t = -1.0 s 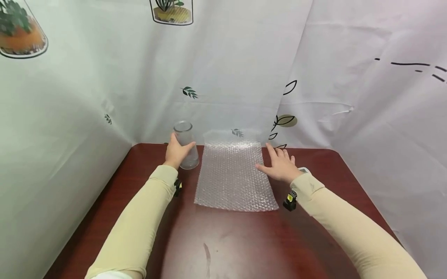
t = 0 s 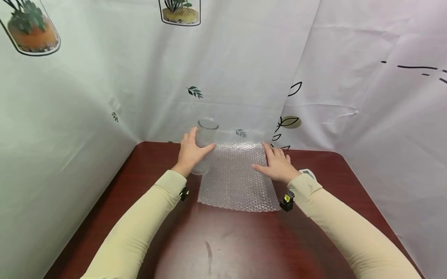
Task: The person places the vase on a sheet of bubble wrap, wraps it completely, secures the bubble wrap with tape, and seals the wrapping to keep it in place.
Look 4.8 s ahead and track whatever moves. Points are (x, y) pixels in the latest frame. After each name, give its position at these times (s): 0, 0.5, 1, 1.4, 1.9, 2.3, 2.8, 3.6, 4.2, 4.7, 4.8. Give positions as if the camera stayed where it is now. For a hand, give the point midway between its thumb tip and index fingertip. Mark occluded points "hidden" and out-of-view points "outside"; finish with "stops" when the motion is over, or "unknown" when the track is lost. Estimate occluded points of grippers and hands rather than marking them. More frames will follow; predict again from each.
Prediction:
clear glass vase: (204, 147) (215, 151) (224, 155) (225, 157) (226, 157) (228, 155) (231, 154) (235, 156) (235, 168) stops
left hand: (203, 137) (216, 141) (225, 146) (228, 149) (228, 150) (226, 154) (220, 162) (218, 162) (218, 170) stops
right hand: (256, 154) (247, 146) (236, 137) (229, 137) (228, 139) (231, 137) (239, 137) (248, 146) (252, 168) (241, 170) (240, 171)

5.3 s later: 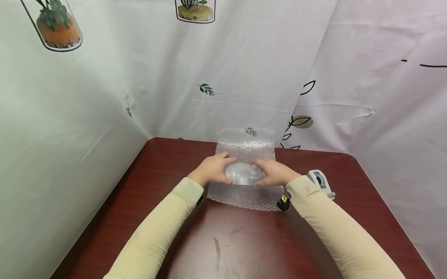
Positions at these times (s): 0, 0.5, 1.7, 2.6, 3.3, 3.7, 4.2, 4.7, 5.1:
clear glass vase: (245, 174) (244, 178) stops
left hand: (231, 173) (229, 177) (232, 182) (230, 181) (226, 181) (227, 179) (227, 180) (223, 183) (223, 181)
right hand: (250, 175) (247, 180) (246, 189) (254, 188) (284, 202) (279, 205) (281, 199) (281, 199) (283, 194)

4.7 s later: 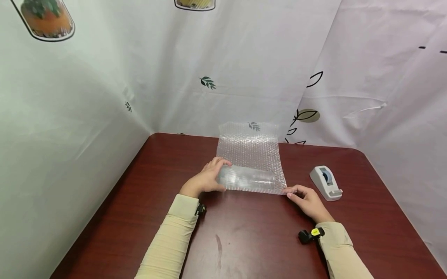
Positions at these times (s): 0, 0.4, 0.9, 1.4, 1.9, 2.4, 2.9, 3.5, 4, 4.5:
right hand: (285, 196) (287, 192) (283, 186) (254, 193) (254, 193) (255, 192) (255, 194) (256, 194) (257, 192) (258, 189)

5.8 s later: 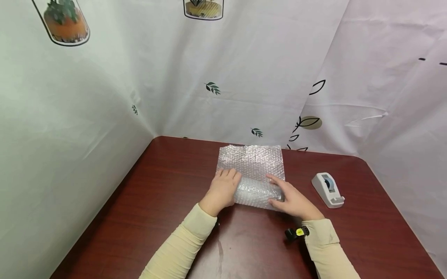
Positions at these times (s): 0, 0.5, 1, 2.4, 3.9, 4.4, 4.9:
clear glass vase: (250, 191) (249, 194) (249, 196) (250, 197) (252, 201) stops
bubble wrap sheet: (251, 177) (246, 180) (244, 182) (247, 184) (248, 188) stops
left hand: (232, 190) (231, 196) (229, 200) (243, 198) (243, 203) (245, 203) (245, 200)
right hand: (266, 190) (257, 198) (255, 201) (256, 200) (261, 205) (263, 208) (262, 204)

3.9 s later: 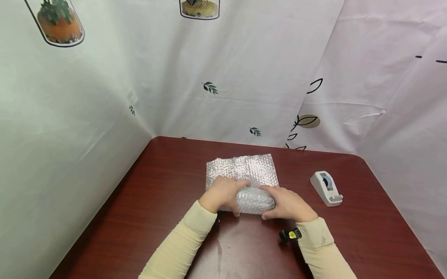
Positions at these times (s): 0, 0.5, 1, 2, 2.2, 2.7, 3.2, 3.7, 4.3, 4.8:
clear glass vase: (250, 200) (251, 200) (251, 198) (253, 196) (252, 195) (251, 192) (251, 189) (250, 187) (250, 191) (250, 191)
left hand: (241, 203) (243, 202) (243, 199) (244, 196) (243, 194) (238, 192) (239, 193) (238, 188) (238, 190) (240, 193)
right hand: (259, 205) (261, 207) (260, 203) (251, 200) (252, 198) (252, 196) (251, 191) stops

